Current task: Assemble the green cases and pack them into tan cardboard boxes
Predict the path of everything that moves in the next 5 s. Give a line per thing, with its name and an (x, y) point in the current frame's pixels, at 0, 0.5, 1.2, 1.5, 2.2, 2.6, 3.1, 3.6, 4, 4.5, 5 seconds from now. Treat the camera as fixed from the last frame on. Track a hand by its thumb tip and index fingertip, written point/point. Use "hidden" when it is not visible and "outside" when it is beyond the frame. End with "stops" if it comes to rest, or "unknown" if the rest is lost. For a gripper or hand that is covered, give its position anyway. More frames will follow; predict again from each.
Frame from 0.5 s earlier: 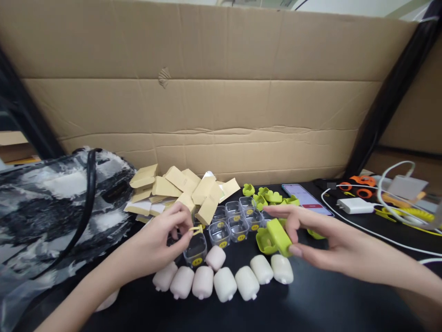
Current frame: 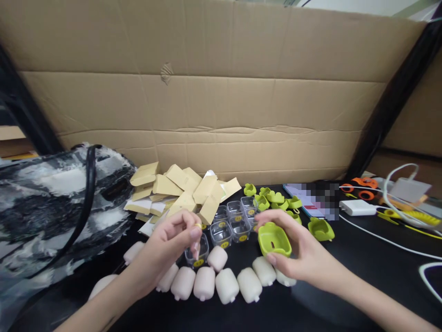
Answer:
green case shell: (274, 241) (253, 264) (244, 271) (245, 273) (247, 273) (246, 279) (245, 288) (248, 291) (250, 299) (251, 288) (246, 294)
yellow hanging loop: (199, 224) (224, 263) (237, 277) (235, 271) (231, 268) (235, 276) (239, 284) (242, 283) (245, 282) (249, 281) (244, 282)
left hand: (202, 228)/(190, 242) (223, 269)/(229, 266) (226, 283)/(236, 293) (226, 275)/(236, 274) (227, 273)/(232, 275) (225, 278)/(229, 288) (226, 284)/(228, 318) (234, 297)/(244, 307) (222, 301)/(256, 302) (227, 308)/(258, 297) (248, 281)/(236, 265)
right hand: (267, 256)/(262, 228) (253, 287)/(243, 243) (244, 298)/(249, 236) (246, 299)/(250, 238) (248, 298)/(252, 238) (245, 304)/(241, 256) (243, 306)/(237, 261) (244, 312)/(237, 267) (244, 327)/(244, 273) (248, 316)/(248, 264) (245, 311)/(241, 267)

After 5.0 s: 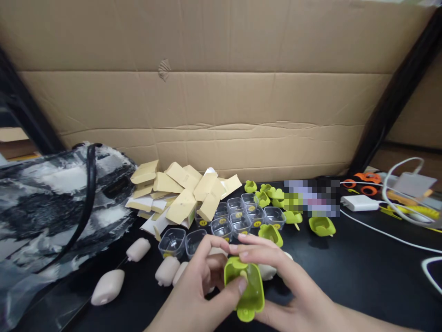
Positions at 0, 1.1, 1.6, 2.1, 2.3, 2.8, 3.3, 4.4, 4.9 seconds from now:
green case shell: (245, 287) (246, 278) (283, 207) (253, 231) (237, 256) (208, 247) (204, 234) (210, 218) (234, 249)
yellow hanging loop: (243, 275) (243, 269) (297, 206) hidden hidden hidden hidden hidden hidden
white rounded pod: (285, 262) (285, 262) (285, 262) (285, 262) (285, 262) (285, 262) (296, 257) (250, 238) (247, 255)
right hand: (245, 302)/(241, 260) (258, 287)/(240, 265) (284, 215)/(279, 197) (261, 241)/(255, 214) (248, 270)/(240, 237) (303, 284)/(294, 254) (313, 263)/(293, 247) (251, 257)/(251, 229) (244, 270)/(239, 244)

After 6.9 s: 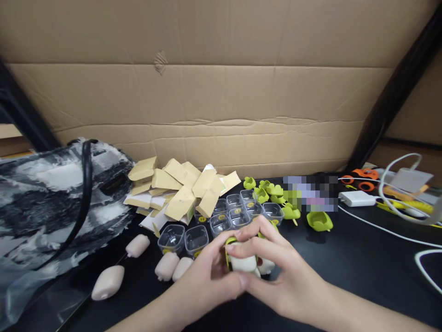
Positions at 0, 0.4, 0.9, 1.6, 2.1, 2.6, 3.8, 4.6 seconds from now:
green case shell: (233, 251) (236, 246) (275, 225) (289, 240) (293, 241) stops
white rounded pod: (243, 259) (236, 249) (272, 219) (283, 242) (287, 248) stops
green case shell: (267, 234) (267, 234) (267, 234) (267, 234) (271, 218) (256, 242) (257, 250) (260, 263)
white rounded pod: (248, 274) (248, 274) (248, 274) (248, 274) (249, 263) (242, 242) (241, 244) (245, 256)
left hand: (255, 280)/(253, 242) (253, 257)/(238, 229) (233, 279)/(235, 253) (240, 287)/(243, 259) (240, 274)/(249, 252) (237, 255)/(233, 247) (239, 253)/(231, 245) (246, 263)/(242, 251)
right hand: (240, 270)/(229, 260) (240, 276)/(231, 228) (283, 233)/(272, 215) (278, 242)/(270, 226) (273, 230)/(273, 211) (250, 254)/(245, 227) (247, 263)/(251, 236) (246, 275)/(242, 249)

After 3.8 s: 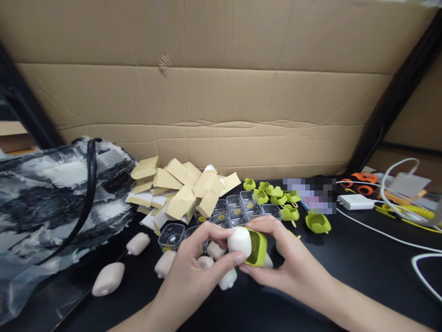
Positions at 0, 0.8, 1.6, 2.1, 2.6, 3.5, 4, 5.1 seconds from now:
green case shell: (256, 248) (258, 262) (228, 241) (229, 243) (234, 257) (232, 262) (249, 240) (285, 248)
white rounded pod: (240, 243) (244, 255) (234, 257) (230, 265) (236, 278) (235, 268) (259, 242) (278, 258)
white rounded pod: (228, 278) (228, 278) (228, 278) (228, 278) (228, 278) (228, 278) (228, 278) (229, 236)
left hand: (238, 252)/(230, 243) (244, 262)/(241, 250) (237, 249)/(234, 230) (243, 272)/(238, 252) (249, 295)/(243, 267) (258, 286)/(241, 255) (242, 266)/(230, 226) (232, 251)/(233, 226)
right hand: (245, 262)/(249, 236) (244, 274)/(241, 248) (242, 279)/(246, 256) (244, 279)/(243, 265) (254, 280)/(246, 271) (257, 272)/(245, 266) (260, 252)/(254, 223) (318, 228)/(311, 212)

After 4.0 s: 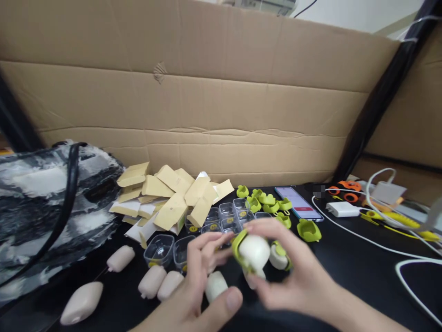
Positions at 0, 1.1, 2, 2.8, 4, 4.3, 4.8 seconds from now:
green case shell: (244, 252) (279, 259) stops
white rounded pod: (254, 253) (274, 270) stops
white rounded pod: (216, 287) (223, 248) (232, 261) (245, 283) (227, 286) (232, 291) (225, 278)
green case shell: (309, 231) (309, 229) (249, 268) (258, 295) (227, 275) (229, 279) (225, 271)
left hand: (236, 282)/(224, 236) (226, 264)/(227, 237) (235, 270)/(227, 256) (228, 258)/(234, 246) (248, 294)/(236, 274) (251, 296)/(240, 275) (250, 284)/(233, 259)
right hand: (255, 265)/(249, 234) (312, 236)/(305, 220) (244, 284)/(243, 254) (240, 295)/(247, 266) (253, 290)/(247, 298) (255, 288)/(259, 313) (249, 283)/(243, 280)

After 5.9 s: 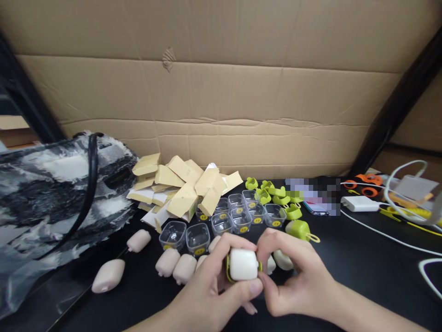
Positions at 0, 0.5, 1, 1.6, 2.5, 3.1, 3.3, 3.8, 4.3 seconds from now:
white rounded pod: (243, 265) (252, 260) (314, 224) hidden hidden (308, 214) stops
green case shell: (243, 265) (252, 263) (323, 228) hidden hidden (316, 217) stops
pale pink rounded pod: (203, 268) (203, 268) (203, 268) (205, 276) (221, 229) (237, 245) (236, 239) (239, 245) (248, 255)
green case shell: (293, 212) (293, 212) (293, 212) (288, 212) (273, 211) (251, 248) (253, 244) (257, 250) (266, 264)
left hand: (268, 281)/(257, 261) (263, 286)/(235, 222) (202, 302)/(217, 269) (194, 279)/(213, 273) (233, 236)/(218, 219) (243, 256)/(227, 247) (240, 250)/(225, 241) (244, 255)/(228, 246) (249, 266)/(243, 238)
right hand: (265, 273)/(265, 272) (254, 280)/(253, 247) (325, 227)/(316, 217) unknown

